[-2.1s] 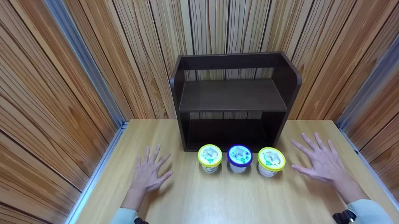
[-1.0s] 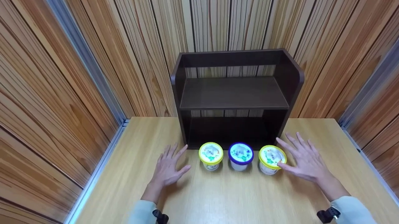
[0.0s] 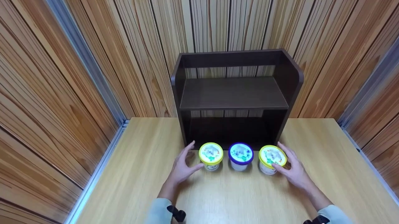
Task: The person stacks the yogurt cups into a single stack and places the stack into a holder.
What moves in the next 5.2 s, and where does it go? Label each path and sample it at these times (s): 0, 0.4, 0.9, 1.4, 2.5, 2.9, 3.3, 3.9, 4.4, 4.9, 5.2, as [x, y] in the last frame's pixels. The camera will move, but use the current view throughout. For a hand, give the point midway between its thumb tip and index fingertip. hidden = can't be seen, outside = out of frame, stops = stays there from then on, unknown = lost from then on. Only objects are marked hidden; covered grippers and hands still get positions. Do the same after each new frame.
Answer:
yogurt cup with yellow lid: [271, 160] [271, 160] [272, 160] [272, 160] [272, 148] [270, 143] [263, 138] [249, 137] [236, 139] [225, 140] [220, 141]
left hand: [202, 153] [206, 152] [209, 154] stops
right hand: [277, 154] [276, 156] [275, 158] [275, 158] [276, 147] [273, 143] [267, 138] [252, 136] [238, 139] [227, 140] [222, 141]

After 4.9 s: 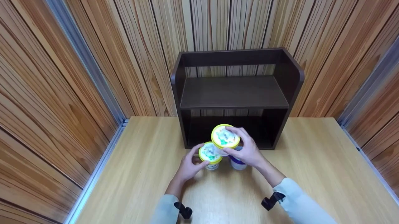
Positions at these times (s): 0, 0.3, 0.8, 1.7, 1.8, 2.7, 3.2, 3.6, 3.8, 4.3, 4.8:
yogurt cup with yellow lid: [225, 139] [220, 140] [216, 143] [210, 144] stops
yogurt cup with purple lid: [238, 162] [238, 162] [238, 162] [238, 162] [238, 162] [238, 162] [238, 162] [238, 162] [238, 162] [244, 155] [243, 155]
right hand: [227, 139] [223, 140] [217, 142] [213, 143] [213, 143] [226, 141] [236, 143] [239, 147] [239, 150] [239, 154] [241, 155]

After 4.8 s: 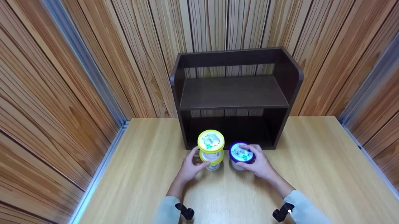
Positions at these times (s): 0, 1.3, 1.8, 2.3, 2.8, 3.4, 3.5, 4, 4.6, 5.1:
yogurt cup with purple lid: [241, 156] [242, 150] [242, 149] [242, 145] [240, 139] [236, 133] [236, 132] [233, 126] [224, 127] [218, 128]
right hand: [242, 155] [242, 150] [242, 148] [243, 144] [242, 138] [237, 131] [236, 130] [233, 124] [224, 125] [219, 126]

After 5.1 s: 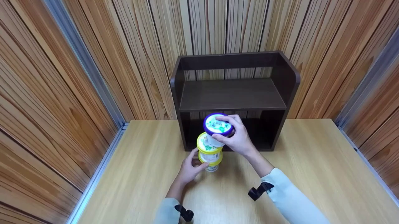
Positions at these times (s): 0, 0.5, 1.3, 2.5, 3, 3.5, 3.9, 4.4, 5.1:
right hand: [218, 128] [214, 129] [212, 130] [220, 128] [223, 134] [224, 139] [224, 141] [220, 144] [218, 149]

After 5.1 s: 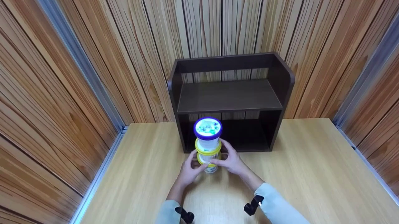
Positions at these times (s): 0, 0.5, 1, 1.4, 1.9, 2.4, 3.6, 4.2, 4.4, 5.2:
yogurt cup with yellow lid: [209, 164] [209, 164] [210, 164] [209, 164] [209, 164] [210, 164] [209, 164] [212, 165] [213, 163] [219, 156]
yogurt cup with yellow lid: [208, 151] [208, 151] [208, 151] [208, 151] [208, 151] [208, 151] [208, 151] [212, 151] [213, 150] [221, 139]
yogurt cup with purple lid: [208, 133] [208, 133] [208, 133] [208, 133] [208, 133] [208, 133] [208, 133] [212, 133] [214, 133] [223, 119]
left hand: [207, 156] [206, 156] [206, 156] [203, 152] [187, 133] [177, 111] [178, 88] stops
right hand: [217, 150] [215, 156] [214, 157] [214, 157] [214, 157] [214, 157] [214, 157] [217, 158] [218, 157] [225, 150]

